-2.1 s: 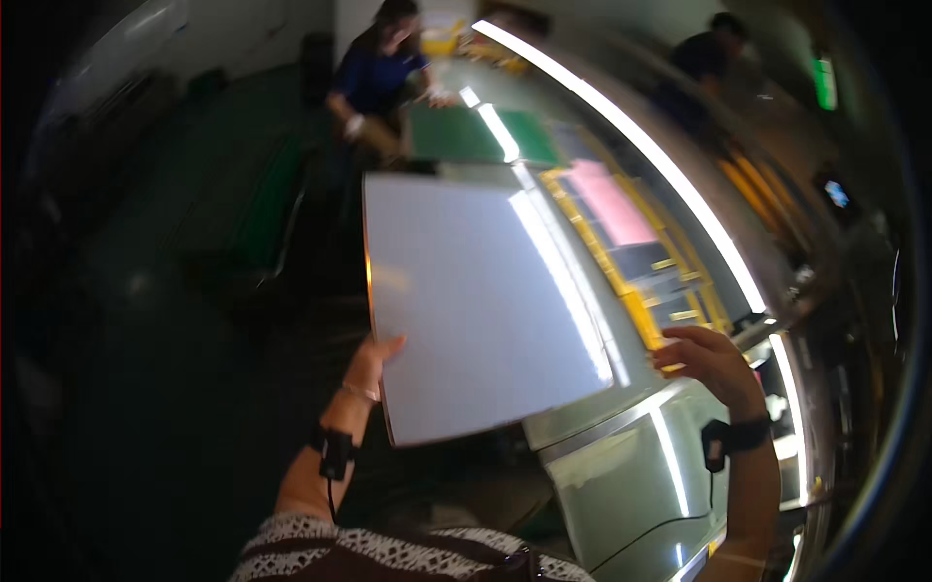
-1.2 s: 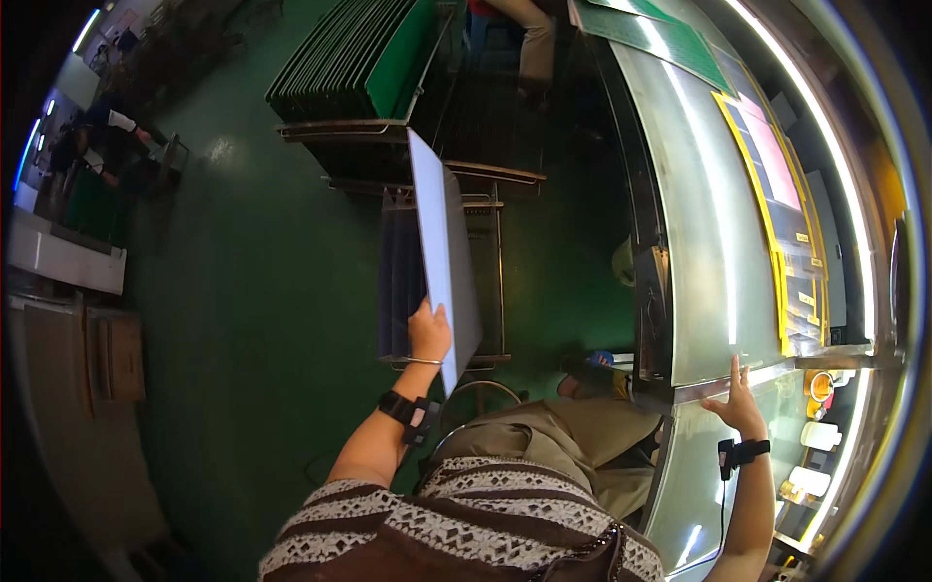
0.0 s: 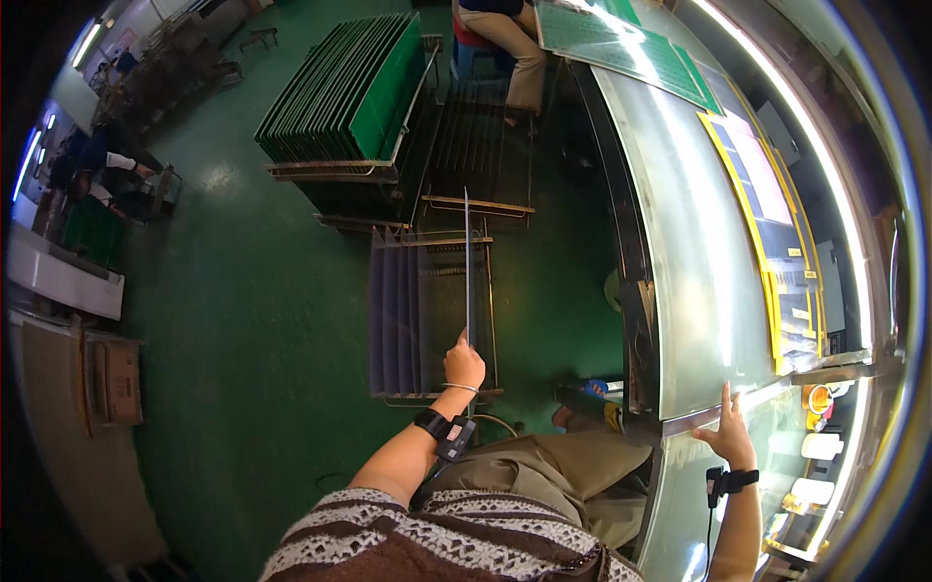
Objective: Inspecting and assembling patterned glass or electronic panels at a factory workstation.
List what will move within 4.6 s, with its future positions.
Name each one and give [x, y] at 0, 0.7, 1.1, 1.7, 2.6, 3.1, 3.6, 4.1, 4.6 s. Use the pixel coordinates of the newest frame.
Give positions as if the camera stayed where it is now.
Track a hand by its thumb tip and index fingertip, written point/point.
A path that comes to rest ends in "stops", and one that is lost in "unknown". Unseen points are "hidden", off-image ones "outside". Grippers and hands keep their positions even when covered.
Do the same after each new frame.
pale blue copper-edged panel: [469, 274] [463, 274] [461, 305] [461, 305] hidden hidden hidden hidden hidden
left hand: [471, 348]/[465, 327] [465, 339]/[461, 320] [474, 321]/[435, 303] [458, 389]/[449, 385] [523, 383]/[520, 369] [528, 367]/[523, 350] [673, 331]/[682, 292] [672, 336]/[681, 300] [675, 337]/[680, 301]

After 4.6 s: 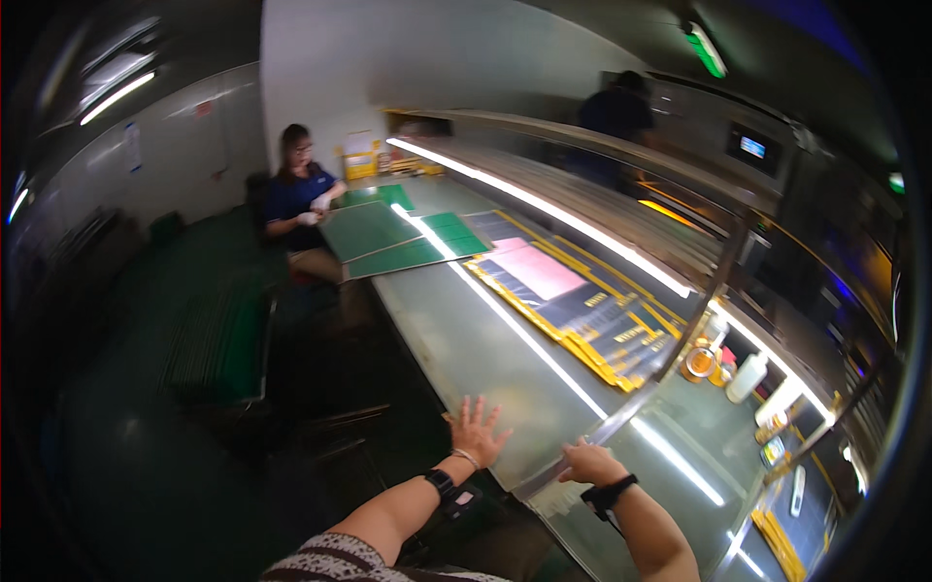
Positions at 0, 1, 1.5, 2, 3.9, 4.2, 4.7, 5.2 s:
pale blue copper-edged panel: hidden hidden [324, 496] [320, 489] [547, 462] [557, 469] [555, 471] [544, 457]
left hand: [508, 432]/[497, 407] [332, 541]/[332, 543] [339, 519]/[337, 525] [336, 521]/[335, 523] [463, 498]/[461, 513] [476, 514]/[477, 534] [451, 458]/[468, 462] [446, 435]/[458, 438]
right hand: [556, 483]/[565, 440] [438, 578]/[459, 579] [536, 508]/[538, 501] [526, 528]/[526, 518] [608, 523]/[606, 505] [631, 531]/[623, 523] [634, 530]/[629, 517] [620, 529]/[622, 510]

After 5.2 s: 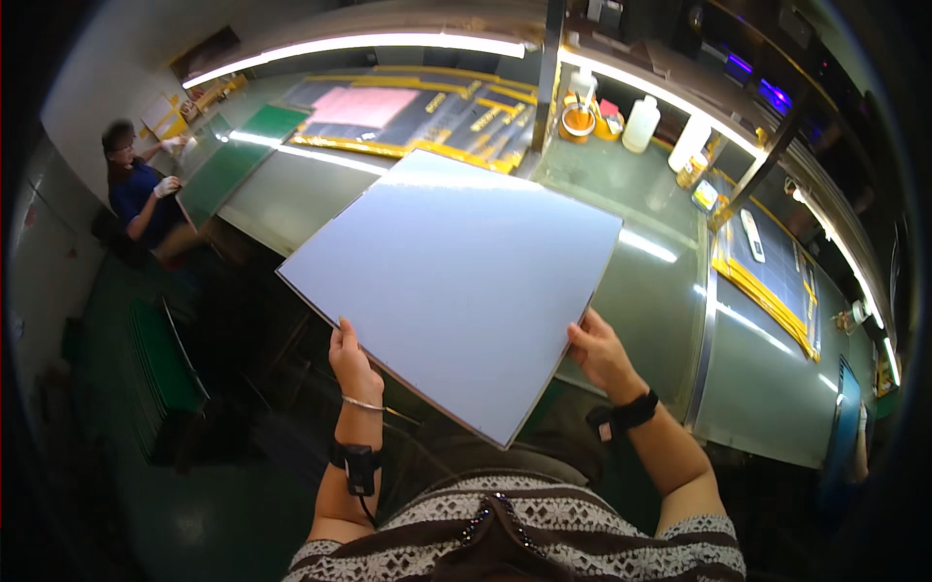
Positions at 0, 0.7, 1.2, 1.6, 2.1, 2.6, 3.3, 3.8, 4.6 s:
pale blue copper-edged panel: [459, 282] [615, 224] [607, 316] [603, 312] [608, 318] [604, 298] stops
left hand: [344, 316]/[358, 311] [552, 283]/[588, 249] [582, 428]/[611, 404] [423, 363]/[427, 379] [443, 353]/[445, 367] [437, 352]/[437, 369] [397, 352]/[390, 357] [450, 458]/[446, 456] [450, 441]/[444, 442]
right hand: [575, 326]/[566, 304] [782, 292]/[737, 263] [724, 386]/[708, 380] [721, 427]/[714, 427] [690, 451]/[681, 458] [696, 447]/[689, 455] [734, 389]/[731, 397] [583, 469]/[580, 462] [519, 409]/[514, 395]

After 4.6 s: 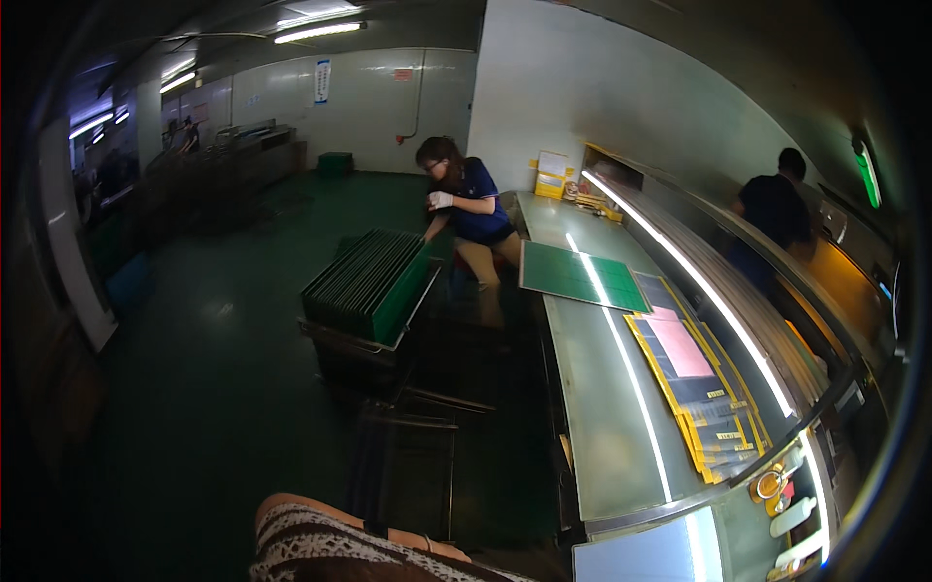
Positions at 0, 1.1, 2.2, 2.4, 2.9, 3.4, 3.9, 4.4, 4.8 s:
left hand: [477, 569]/[470, 565] [481, 551]/[469, 552] [606, 445]/[598, 421] [603, 445]/[595, 420] [601, 445]/[595, 421] [601, 445]/[594, 419] [642, 490]/[751, 429] [702, 546]/[828, 444] unknown
right hand: outside outside/[509, 581] unknown

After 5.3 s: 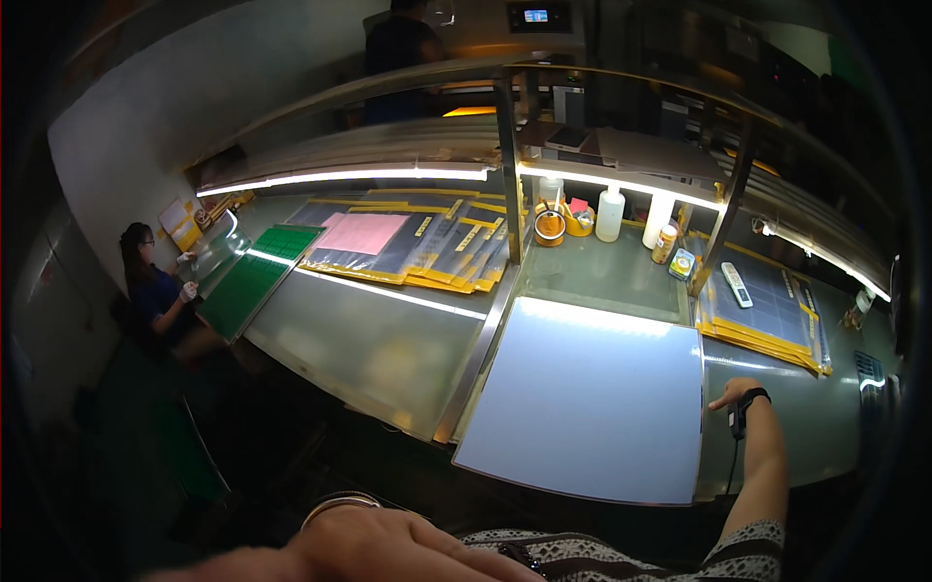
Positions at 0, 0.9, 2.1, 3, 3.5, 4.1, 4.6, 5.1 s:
left hand: outside [395, 379]/[367, 371] stops

